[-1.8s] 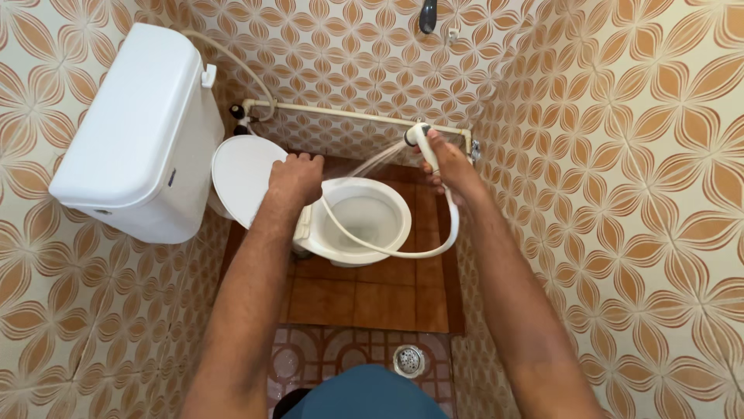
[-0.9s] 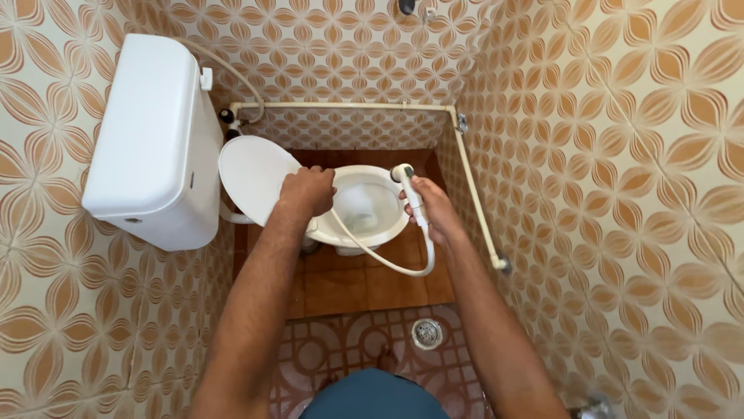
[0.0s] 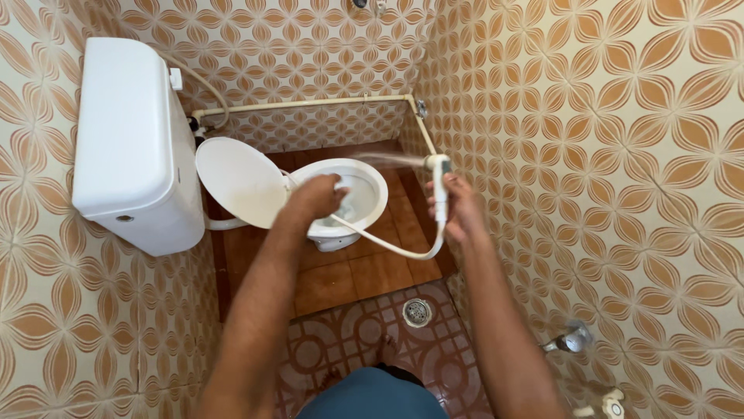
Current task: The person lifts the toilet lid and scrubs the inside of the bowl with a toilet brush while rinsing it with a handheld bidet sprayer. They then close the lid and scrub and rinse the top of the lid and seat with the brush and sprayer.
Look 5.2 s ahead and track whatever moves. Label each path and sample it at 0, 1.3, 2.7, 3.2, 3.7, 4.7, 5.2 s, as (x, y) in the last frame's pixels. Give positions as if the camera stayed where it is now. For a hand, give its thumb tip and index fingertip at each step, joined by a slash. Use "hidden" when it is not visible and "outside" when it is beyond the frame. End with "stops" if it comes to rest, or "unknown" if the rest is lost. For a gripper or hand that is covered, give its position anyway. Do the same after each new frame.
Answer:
white bidet sprayer with hose: (439, 186) (319, 97) (323, 54) (278, 107) (246, 169) (267, 161) (271, 169)
black toilet brush: (359, 2) (359, 2) outside (361, 130) (364, 183) (359, 197) (364, 226)
left hand: (349, 189)/(342, 180) (318, 66)/(326, 99) (320, 36)/(328, 58) (278, 96)/(284, 117) (262, 177)/(258, 162) (269, 148)/(276, 168) (269, 162)/(277, 181)
right hand: (448, 177)/(438, 174) outside outside (376, 111)/(387, 119) (365, 178)/(367, 180) (364, 191)/(365, 194) (365, 224)/(364, 223)

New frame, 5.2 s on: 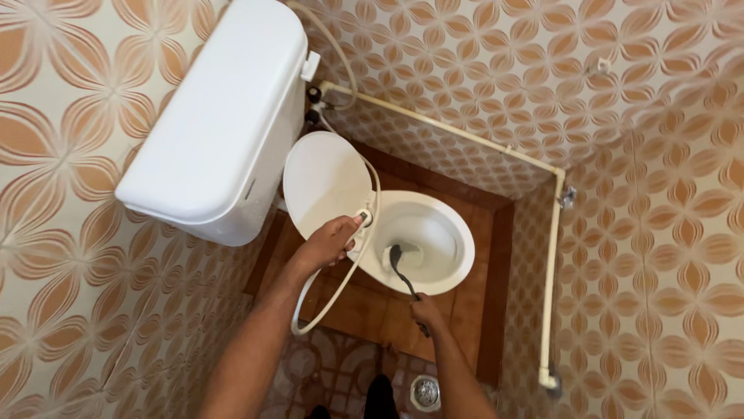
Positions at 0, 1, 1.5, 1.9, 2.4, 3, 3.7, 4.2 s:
white bidet sprayer with hose: (356, 226) (385, 234) (376, 243) (378, 248) (390, 242) (380, 232) (384, 217) (388, 224)
black toilet brush: (408, 284) (397, 283) (394, 292) (384, 295) (384, 273) (369, 277) (379, 245) (382, 258)
left hand: (358, 220)/(354, 240) (395, 236)/(384, 243) (385, 242)/(377, 246) (387, 247)/(378, 256) (399, 245)/(391, 248) (387, 232)/(383, 237) (390, 222)/(382, 230) (395, 224)/(386, 236)
right hand: (411, 302)/(410, 296) (402, 301)/(400, 298) (397, 308)/(398, 297) (382, 312)/(387, 294) (378, 289)/(385, 280) (366, 288)/(374, 280) (369, 276)/(379, 261) (363, 294)/(387, 270)

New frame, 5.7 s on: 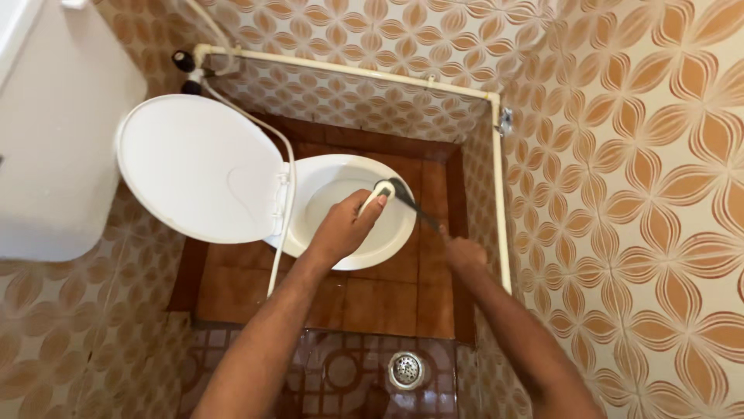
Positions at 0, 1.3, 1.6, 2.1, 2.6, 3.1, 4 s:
white bidet sprayer with hose: (374, 197) (321, 253) (255, 259) (172, 272) (106, 262) (42, 214) (113, 175)
black toilet brush: (424, 214) (400, 259) (378, 273) (326, 277) (282, 285) (219, 250) (271, 223)
left hand: (381, 199)/(376, 207) (326, 258)/(323, 274) (257, 264)/(258, 285) (166, 274)/(173, 298) (99, 266)/(108, 290) (32, 221)/(43, 252) (102, 180)/(106, 211)
right hand: (450, 253)/(440, 231) (401, 301)/(397, 286) (374, 302)/(380, 297) (326, 301)/(330, 306) (292, 314)/(303, 306) (222, 299)/(239, 279) (270, 258)/(277, 234)

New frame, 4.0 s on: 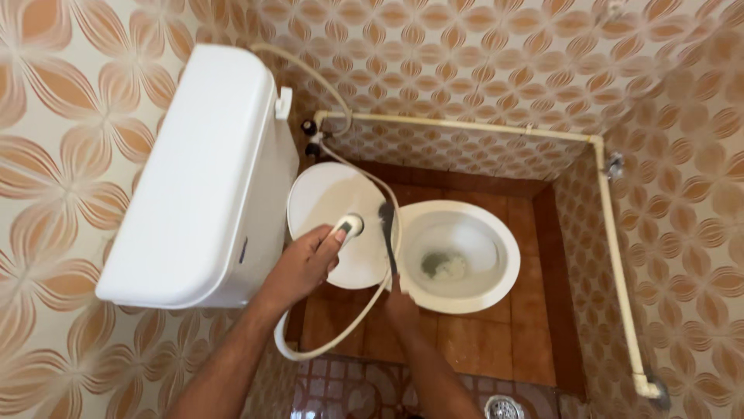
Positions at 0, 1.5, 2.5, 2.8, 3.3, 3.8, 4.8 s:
white bidet sprayer with hose: (343, 229) (293, 187) (255, 170) (271, 158) (281, 178) (269, 215) (287, 226)
black toilet brush: (392, 256) (356, 262) (349, 224) (349, 227) (327, 232) (346, 253) (336, 264)
left hand: (340, 234)/(334, 257) (289, 188)/(290, 220) (255, 169)/(256, 212) (275, 156)/(275, 192) (282, 179)/(287, 210) (270, 216)/(275, 245) (293, 222)/(300, 232)
right hand: (393, 289)/(398, 266) (354, 297)/(361, 277) (342, 257)/(350, 241) (349, 265)/(353, 248) (338, 280)/(345, 259) (359, 283)/(358, 266) (344, 288)/(351, 266)

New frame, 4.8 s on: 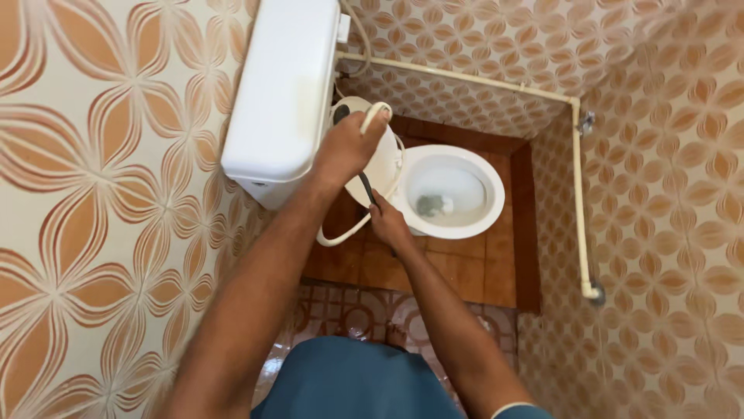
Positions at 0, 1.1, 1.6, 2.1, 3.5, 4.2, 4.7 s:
white bidet sprayer with hose: (372, 116) (358, 95) (384, 126) (420, 144) (442, 156) (432, 147) (467, 147)
black toilet brush: (365, 183) (385, 203) (408, 223) (419, 223) (423, 190) (498, 183) (474, 178)
left hand: (386, 108)/(374, 127) (368, 89)/(360, 107) (393, 122)/(388, 147) (434, 137)/(421, 160) (453, 158)/(445, 160) (445, 146)/(427, 162) (482, 148)/(465, 156)
right hand: (372, 201)/(376, 186) (400, 225)/(398, 206) (411, 238)/(410, 223) (430, 245)/(430, 230) (427, 207)/(427, 195) (500, 202)/(505, 190) (466, 201)/(468, 186)

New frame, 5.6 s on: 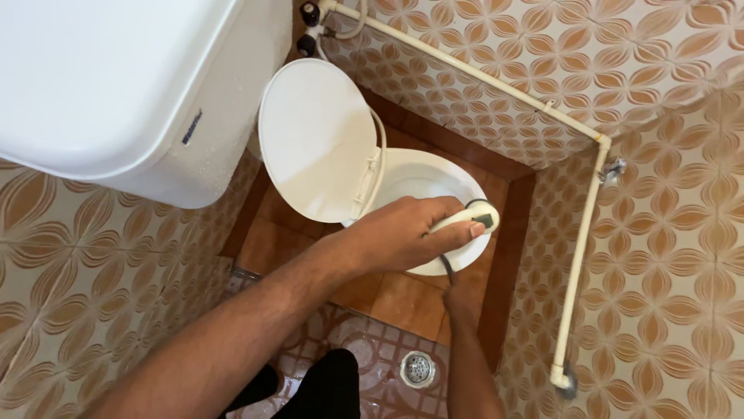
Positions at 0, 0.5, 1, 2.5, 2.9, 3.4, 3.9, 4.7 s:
white bidet sprayer with hose: (466, 216) (489, 223) (495, 221) (400, 235) (369, 234) (439, 199) (441, 147) (471, 120)
black toilet brush: (448, 267) (488, 269) (490, 265) (389, 287) (382, 286) (456, 259) (442, 243) (402, 174)
left hand: (476, 230)/(464, 232) (500, 240)/(487, 238) (504, 233)/(489, 240) (417, 251)/(393, 244) (380, 249)/(362, 244) (455, 207)/(437, 210) (456, 141)/(430, 168) (481, 116)/(470, 143)
right hand: (456, 272)/(464, 258) (482, 301)/(491, 285) (487, 284)/(493, 267) (400, 304)/(401, 294) (374, 308)/(380, 293) (463, 271)/(460, 264) (446, 252)/(446, 252) (467, 189)/(470, 191)

